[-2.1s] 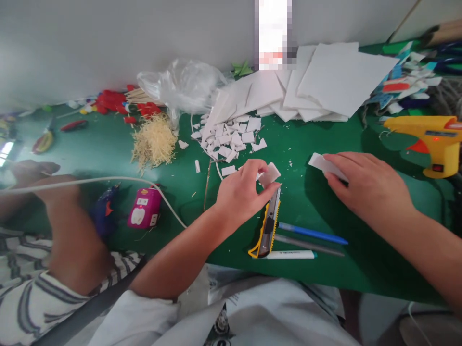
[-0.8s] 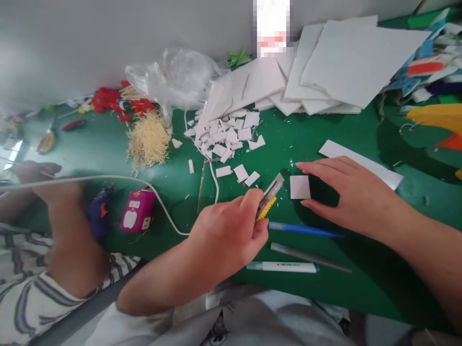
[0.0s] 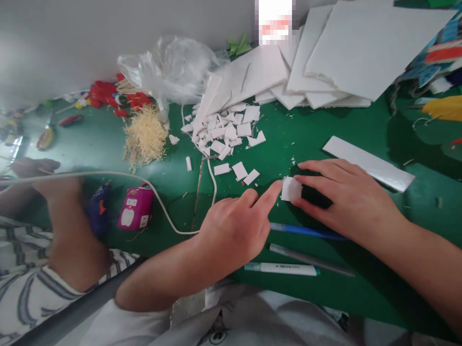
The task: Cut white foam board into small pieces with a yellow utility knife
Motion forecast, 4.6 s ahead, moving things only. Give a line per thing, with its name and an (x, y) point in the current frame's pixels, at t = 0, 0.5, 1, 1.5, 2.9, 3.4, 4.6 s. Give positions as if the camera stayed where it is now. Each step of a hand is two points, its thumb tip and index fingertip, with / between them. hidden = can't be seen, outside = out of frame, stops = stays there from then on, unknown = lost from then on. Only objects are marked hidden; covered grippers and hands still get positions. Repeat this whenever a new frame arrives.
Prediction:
yellow utility knife: hidden hidden hidden hidden (291, 180) (291, 181) (281, 188)

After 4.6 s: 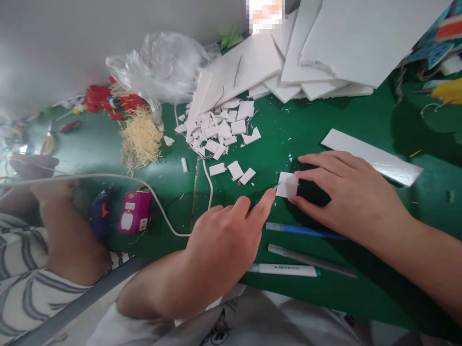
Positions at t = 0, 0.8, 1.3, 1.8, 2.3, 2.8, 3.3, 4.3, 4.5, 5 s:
yellow utility knife: (275, 188) (264, 174) (279, 187) hidden hidden hidden hidden (277, 198) (278, 198) (274, 200)
left hand: (250, 213)/(271, 192) (243, 206)/(259, 179) (253, 217)/(274, 192) (264, 214)/(283, 193) (263, 215)/(284, 195) (263, 216)/(284, 195) (263, 216)/(283, 195) (250, 222)/(274, 202) (248, 224)/(273, 203) (242, 224)/(271, 204)

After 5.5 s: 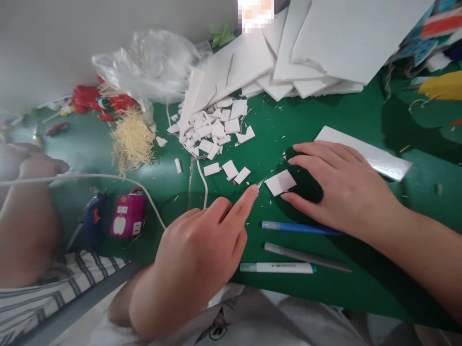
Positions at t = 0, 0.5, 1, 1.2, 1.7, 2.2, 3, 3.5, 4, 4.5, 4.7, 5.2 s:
yellow utility knife: (260, 185) (264, 183) (269, 177) hidden hidden hidden hidden hidden hidden (270, 180) (270, 175) hidden
left hand: (235, 213)/(251, 189) (241, 208)/(257, 186) (247, 205)/(264, 183) (252, 202)/(269, 181) (255, 199)/(271, 177) (254, 200)/(271, 178) (253, 202)/(270, 177) (254, 200)/(272, 178) (248, 205)/(269, 180) (246, 206)/(266, 184) (248, 204)/(265, 180) (256, 199)/(271, 176)
right hand: (287, 187)/(288, 163) (279, 190)/(281, 162) (292, 183)/(284, 163) (290, 181)/(287, 169) (291, 181)/(283, 172) (291, 181)/(284, 171) (291, 181)/(284, 171) (289, 182)/(284, 172) (288, 181)/(287, 171) stops

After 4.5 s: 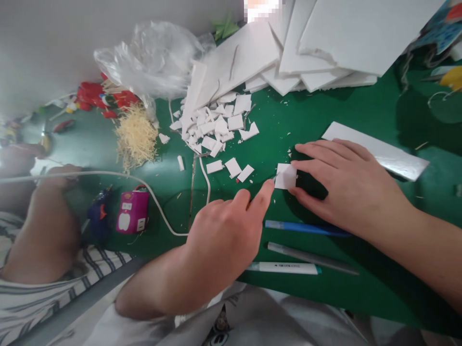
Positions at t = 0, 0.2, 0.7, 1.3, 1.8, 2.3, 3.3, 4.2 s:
yellow utility knife: (274, 179) (275, 173) hidden hidden hidden hidden (262, 204) (247, 222)
small white foam piece: (286, 176) (285, 176) (287, 176) (287, 176) (287, 176) (286, 176) (297, 173) (300, 193)
left hand: (249, 205)/(270, 183) (252, 204)/(269, 179) (260, 198)/(276, 174) (256, 199)/(276, 172) (252, 203)/(272, 176) (249, 204)/(271, 179) (272, 213)/(260, 199) (296, 198)/(287, 197)
right hand: (294, 181)/(292, 169) (293, 179)/(292, 168) (294, 179)/(292, 168) (292, 179)/(286, 171) (292, 180)/(287, 169) (290, 181)/(286, 171) (304, 180)/(295, 156) (296, 192)/(286, 168)

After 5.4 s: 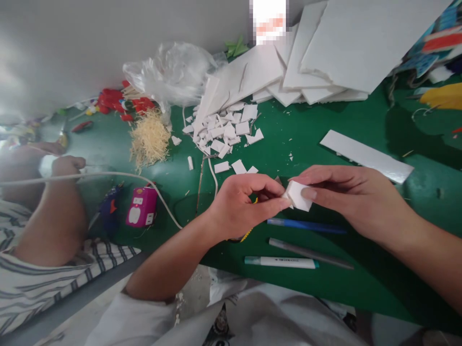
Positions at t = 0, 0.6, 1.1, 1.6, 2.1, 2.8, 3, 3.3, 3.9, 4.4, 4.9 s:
yellow utility knife: (253, 217) (253, 217) (265, 201) (261, 191) (262, 191) (251, 208) (266, 198) (266, 190) (290, 175) (293, 176) (294, 176)
small white foam piece: (299, 195) (304, 181) (309, 178) (300, 191) (296, 193) (304, 180) (306, 178) (307, 179) (302, 180) stops
left hand: (289, 203)/(283, 207) (206, 143)/(210, 122) (256, 215)/(249, 206) (283, 191)/(280, 183) (289, 185)/(287, 192) (255, 171)/(254, 161) (260, 209)/(257, 190) (252, 203)/(261, 186) (277, 202)/(286, 183) stops
right hand: (294, 186)/(295, 182) (304, 175)/(298, 177) (308, 172)/(297, 167) (302, 188)/(288, 156) (303, 192)/(282, 165) (312, 169)/(297, 163) (312, 167)/(299, 161) (307, 180)/(303, 166) (304, 182)/(297, 176) stops

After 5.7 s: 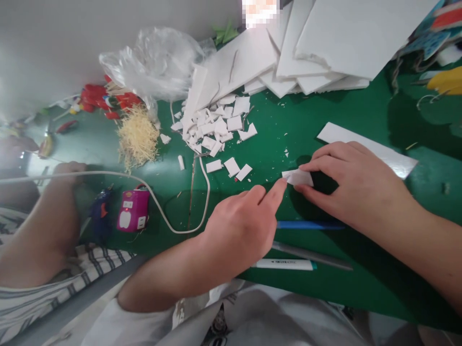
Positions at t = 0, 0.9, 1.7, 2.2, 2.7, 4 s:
yellow utility knife: (289, 178) hidden hidden (279, 183) (283, 176) hidden
left hand: (268, 204)/(283, 181) (272, 201)/(287, 178) (261, 208)/(282, 184) (253, 208)/(275, 188) (263, 203)/(278, 179) (262, 210)/(281, 182)

